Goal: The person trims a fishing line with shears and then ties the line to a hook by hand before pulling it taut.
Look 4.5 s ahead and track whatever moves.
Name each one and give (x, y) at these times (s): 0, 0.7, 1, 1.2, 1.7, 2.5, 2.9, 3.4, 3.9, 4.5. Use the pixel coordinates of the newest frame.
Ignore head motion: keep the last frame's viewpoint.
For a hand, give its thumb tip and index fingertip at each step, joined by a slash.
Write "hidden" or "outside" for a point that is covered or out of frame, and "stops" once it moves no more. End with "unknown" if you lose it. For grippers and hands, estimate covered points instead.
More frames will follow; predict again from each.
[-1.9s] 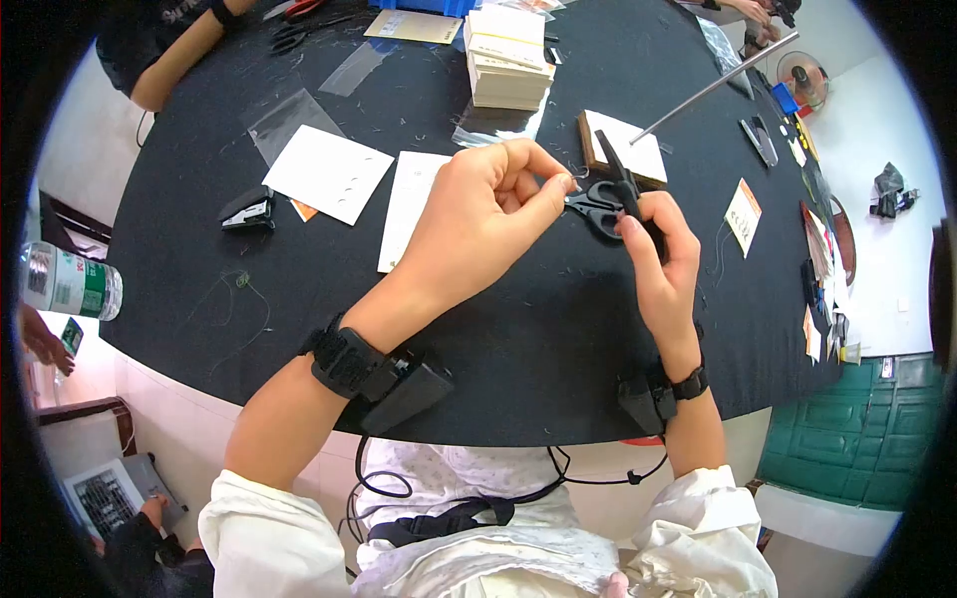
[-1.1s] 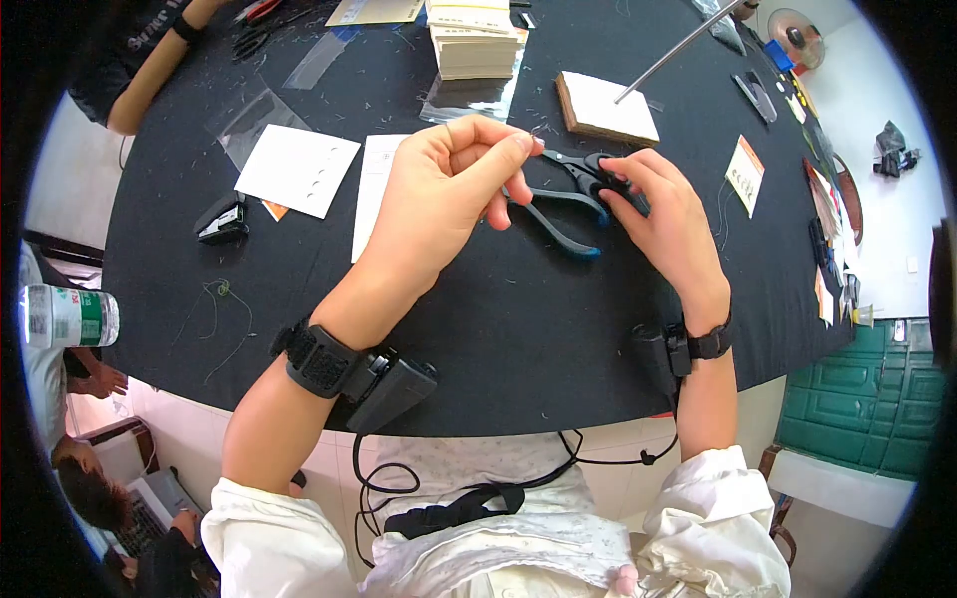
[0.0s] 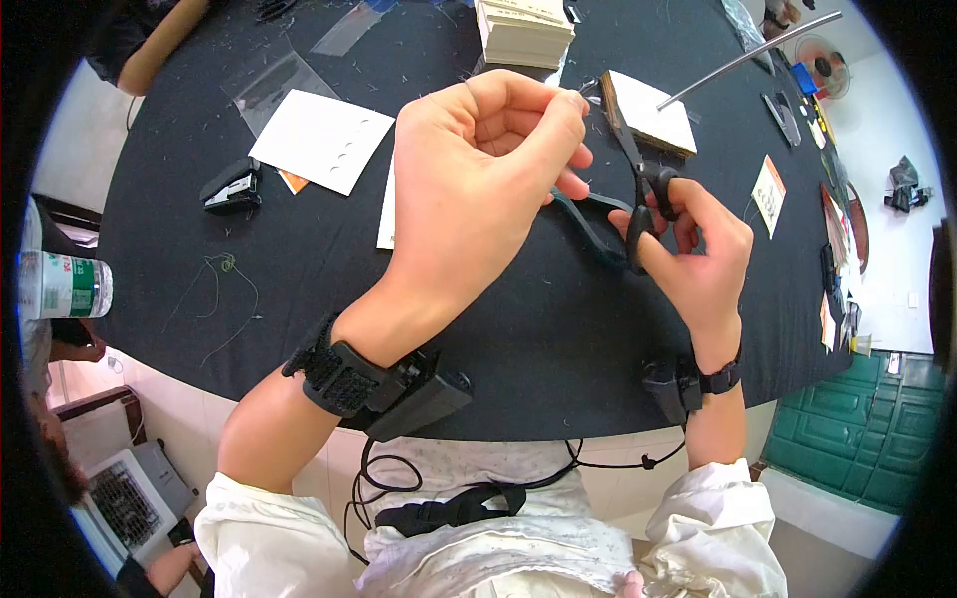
black scissors: (641, 182) (640, 180) (746, 188) (755, 209) (775, 302) (581, 290) (594, 289) (576, 299) (656, 309) (644, 204)
small metal fish hook: (589, 93) (588, 90) (563, 77) (563, 76) (564, 84) (578, 97) (530, 47) (599, 82) (547, 46) (595, 89)
left hand: (578, 99)/(585, 110) (579, 105)/(587, 112) (555, 85)/(562, 97) (555, 84)/(560, 102) (555, 93)/(562, 111) (567, 106)/(572, 115) (519, 61)/(528, 74) (573, 97)/(572, 92) (534, 62)/(539, 68) (582, 98)/(582, 109)
right hand: (637, 225)/(659, 196) (639, 223)/(659, 197) (779, 263)/(645, 208) (822, 272)/(644, 299) (824, 367)/(631, 384) (620, 330)/(521, 368) (669, 304)/(544, 389) (620, 302)/(531, 389) (736, 291)/(597, 442) (617, 261)/(649, 242)

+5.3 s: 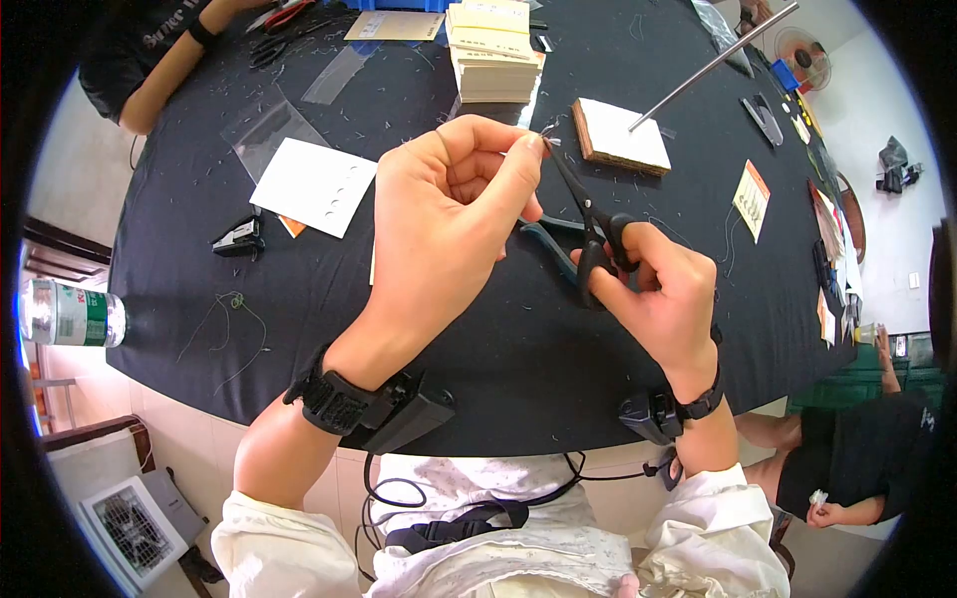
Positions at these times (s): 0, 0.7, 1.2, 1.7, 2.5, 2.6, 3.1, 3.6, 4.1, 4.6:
black scissors: (592, 218) (592, 218) (594, 220) (594, 221) (597, 227) (607, 220) (742, 231) (729, 225) (734, 217) (677, 222)
small metal fish hook: (549, 132) (548, 132) (549, 133) (550, 135) (553, 135) (555, 137) (615, 249) (622, 251) (627, 253) (572, 163)
thin dark fishing line: (444, 147) (444, 145) (445, 147) (446, 148) (449, 148) (450, 146) (533, 218) (540, 220) (545, 220) (468, 166)
left hand: (542, 146)/(541, 159) (539, 149)/(539, 160) (539, 151)/(540, 165) (539, 151)/(542, 163) (543, 149)/(547, 158) (545, 148)/(549, 158) (605, 247)/(602, 270) (612, 247)/(611, 269) (618, 253)/(616, 273) (562, 172)/(568, 187)
right hand: (593, 267)/(614, 247) (596, 266)/(617, 246) (598, 269)/(619, 255) (597, 270)/(619, 255) (590, 276)/(618, 264) (590, 274)/(620, 263) (634, 246)/(661, 221) (631, 260)/(653, 233) (637, 258)/(657, 225) (604, 299)/(635, 217)

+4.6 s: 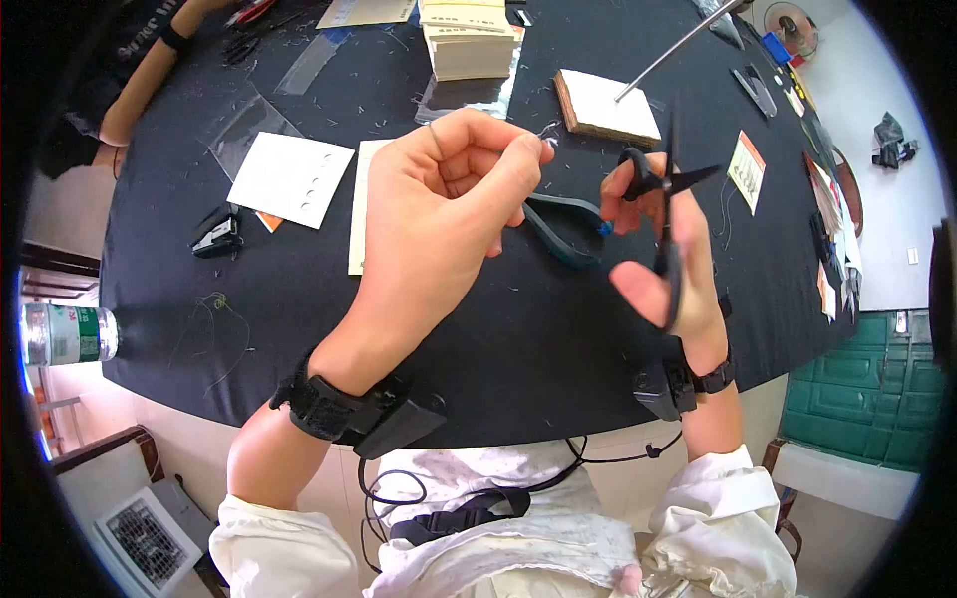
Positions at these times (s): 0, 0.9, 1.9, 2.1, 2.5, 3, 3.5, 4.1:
black scissors: (668, 191) (604, 195) (609, 203) (612, 203) (611, 203) (620, 196) stops
small metal fish hook: (549, 132) (570, 135) (555, 132) (559, 137) (579, 146) (579, 163) (587, 160) (587, 155)
thin dark fishing line: (435, 142) (454, 147) (447, 148) (451, 148) (472, 152) (482, 159) stops
left hand: (537, 142)/(546, 158) (550, 152)/(560, 159) (547, 154)/(552, 164) (547, 156)/(552, 169) (558, 173)/(560, 180) (566, 179)/(568, 178) (570, 178)/(573, 175) (568, 174)/(573, 170)
right hand: (592, 278)/(623, 188) (601, 231)/(632, 210) (603, 243)/(631, 217) (603, 237)/(638, 200) (615, 231)/(645, 195) (628, 225)/(651, 184) stops

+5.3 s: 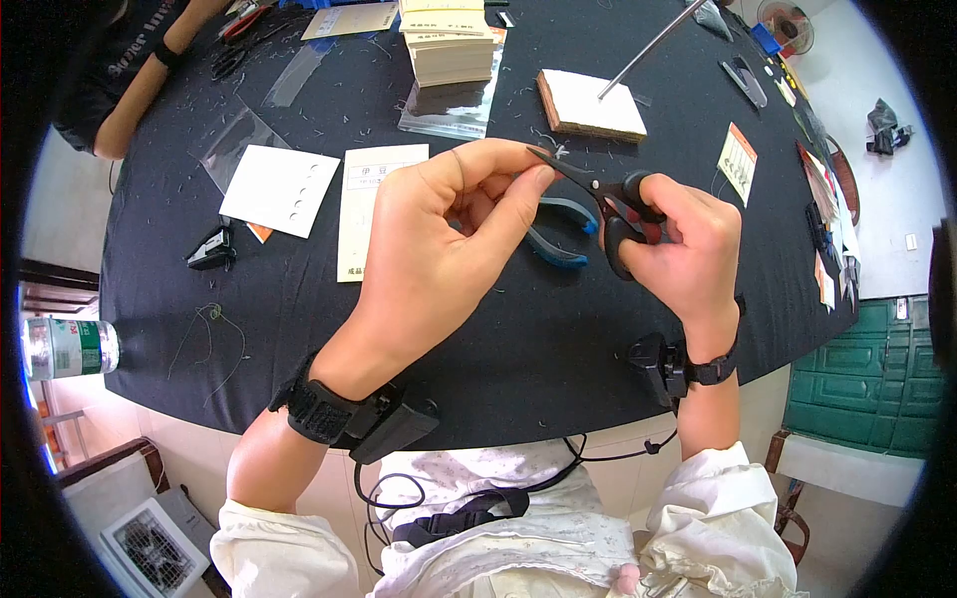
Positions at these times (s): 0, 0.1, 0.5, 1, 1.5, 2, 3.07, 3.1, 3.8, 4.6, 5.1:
black scissors: (604, 194) (604, 194) (607, 197) (612, 194) (688, 166) (725, 211) (701, 209) (701, 209) (676, 202) (674, 197) (687, 180)
small metal fish hook: (558, 151) (558, 151) (562, 152) (554, 151) (570, 161) (590, 205) (601, 208) (601, 208) (593, 217) (593, 217) (599, 209)
thin dark fishing line: (459, 169) (459, 169) (459, 172) (455, 171) (462, 174) (479, 188) (489, 201) stops
left hand: (539, 182)/(544, 172) (540, 180)/(543, 172) (543, 186)/(545, 172) (541, 184)/(545, 170) (554, 185)/(557, 180) (565, 219)/(573, 219) (567, 234)/(572, 229) (568, 234)/(573, 229) (576, 236)/(579, 235) stops
right hand: (610, 214)/(647, 217) (609, 213)/(646, 217) (616, 216)/(646, 217) (605, 220)/(638, 214) (624, 194)/(642, 178) (616, 233)/(632, 194) (604, 218)/(635, 202) (603, 219)/(635, 203) (593, 226)/(628, 202) (591, 226)/(625, 206) (605, 207)/(630, 202)

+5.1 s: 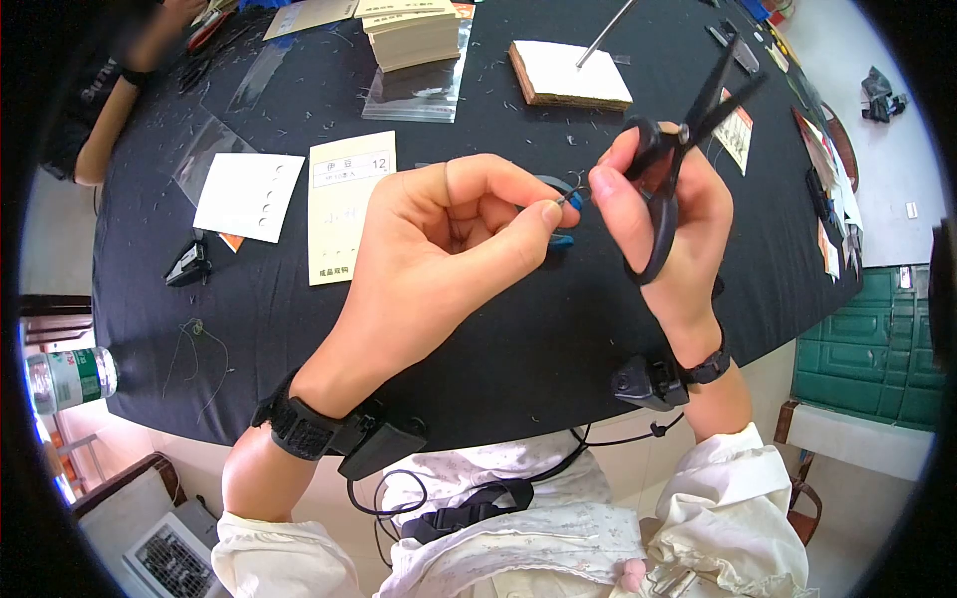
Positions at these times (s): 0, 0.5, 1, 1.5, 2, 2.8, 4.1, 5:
black scissors: (677, 147) (581, 138) (544, 183) (510, 186) (533, 201) stops
small metal fish hook: (574, 185) (392, 69) (402, 82) (441, 105) (528, 181) (533, 185) (537, 182) hidden
thin dark fishing line: (447, 182) (306, 138) (323, 141) (349, 143) (439, 170) (534, 186) (542, 184) (632, 253)
left hand: (547, 215)/(556, 211) (389, 97)/(408, 95) (393, 101)/(410, 101) (433, 116)/(450, 121) (516, 196)/(519, 201) (523, 197)/(524, 198) (525, 200)/(520, 195) (538, 210)/(549, 222)
right hand: (583, 182)/(613, 175) (560, 190)/(607, 141) (564, 223)/(592, 153) (566, 206)/(577, 175) (576, 192)/(573, 168) (573, 196)/(586, 184) (571, 196)/(582, 191) (711, 307)/(722, 309)

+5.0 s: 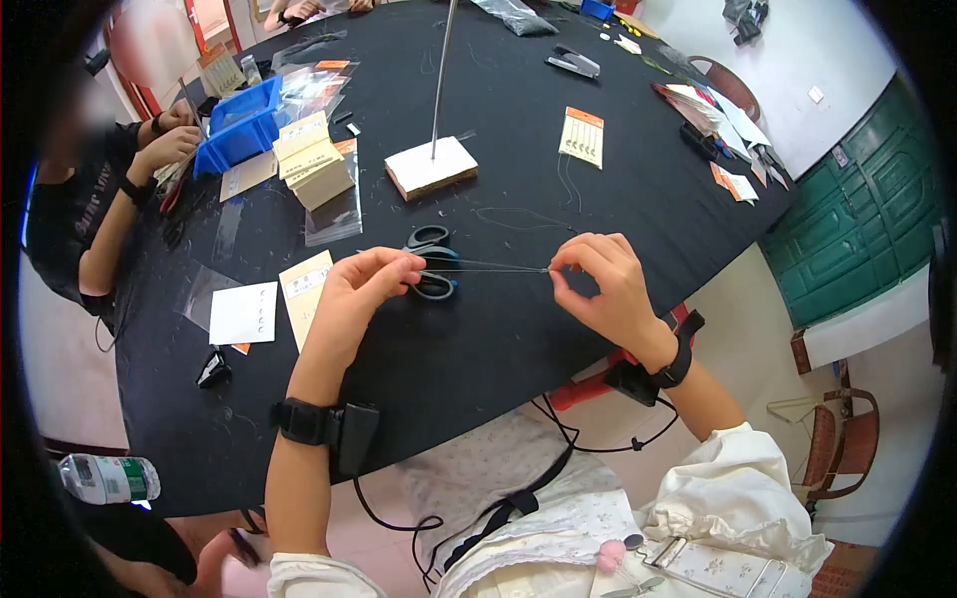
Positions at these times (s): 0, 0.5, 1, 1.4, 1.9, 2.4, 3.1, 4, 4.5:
thin dark fishing line: (486, 266) (486, 236) (489, 160) (515, 183) (537, 206) stops
left hand: (405, 263)/(419, 268) (387, 250)/(399, 252) (365, 238)/(387, 241) (369, 241)/(392, 246) unknown
right hand: (562, 274)/(565, 270) (554, 228)/(554, 221) (528, 139)/(528, 148) (569, 176)/(576, 184) (591, 220)/(592, 227) (598, 231)/(598, 229) (588, 212)/(588, 212) (442, 84)/(441, 76) (444, 60)/(434, 59)

